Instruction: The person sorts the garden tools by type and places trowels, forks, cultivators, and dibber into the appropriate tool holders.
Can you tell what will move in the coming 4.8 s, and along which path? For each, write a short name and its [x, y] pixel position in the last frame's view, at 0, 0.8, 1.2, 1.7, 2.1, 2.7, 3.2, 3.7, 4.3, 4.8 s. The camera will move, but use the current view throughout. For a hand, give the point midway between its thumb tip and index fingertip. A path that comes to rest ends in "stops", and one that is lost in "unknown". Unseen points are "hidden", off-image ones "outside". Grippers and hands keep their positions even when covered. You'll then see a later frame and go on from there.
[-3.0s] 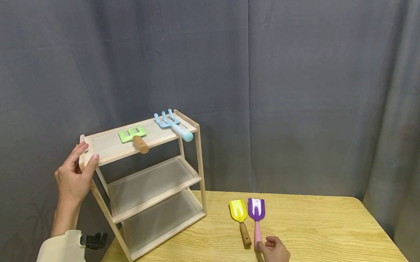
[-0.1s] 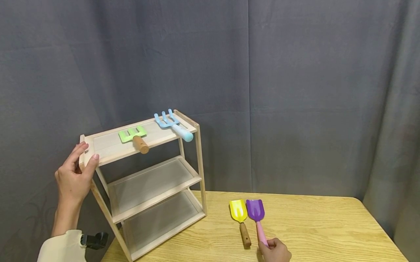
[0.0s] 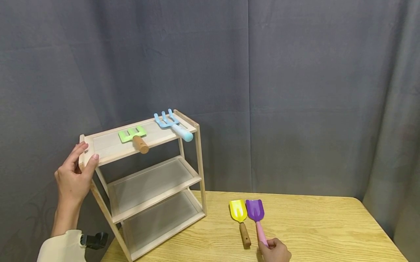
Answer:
purple trowel with pink handle: [257, 221] [258, 220] [259, 215] [259, 213] [259, 213] [256, 214] [250, 214] [242, 215] [227, 217] [218, 214]
right hand: [261, 237] [264, 234] [265, 232] [266, 230] [267, 230] [268, 234] [264, 234] [258, 235] [247, 236] [238, 233]

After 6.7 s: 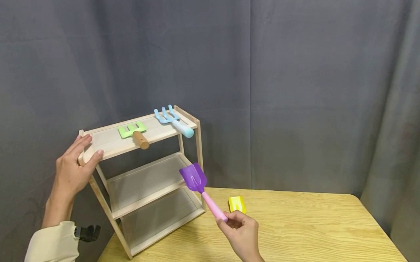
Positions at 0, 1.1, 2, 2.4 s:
purple trowel with pink handle: [201, 191] [193, 173] [187, 166] [186, 165]
right hand: [219, 213] [211, 192] [204, 184] [202, 182]

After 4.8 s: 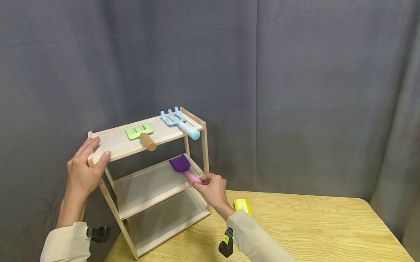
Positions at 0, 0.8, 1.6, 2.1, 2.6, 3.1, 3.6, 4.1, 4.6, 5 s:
right hand: [197, 179] [197, 181] [199, 183] [203, 180] [209, 181] [213, 186] [222, 190] [228, 194] [232, 195] [238, 196]

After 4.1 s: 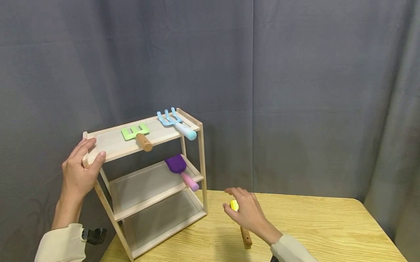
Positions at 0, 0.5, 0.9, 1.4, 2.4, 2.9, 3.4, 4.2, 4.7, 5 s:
right hand: [224, 194] [229, 195] [235, 197] [239, 198] [248, 206] [250, 212] [250, 218] [248, 228] [247, 231] [245, 233]

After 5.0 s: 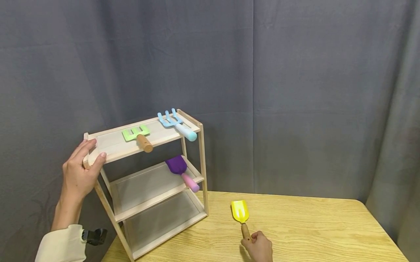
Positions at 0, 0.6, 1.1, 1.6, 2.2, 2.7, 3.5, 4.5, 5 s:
yellow trowel with wooden handle: [243, 222] [243, 222] [243, 223] [242, 224] [243, 221] [243, 220] [239, 222] [227, 230] [219, 233]
right hand: [246, 233] [246, 234] [247, 235] [249, 234] [250, 231] [252, 230] [250, 233] [242, 242] [235, 245]

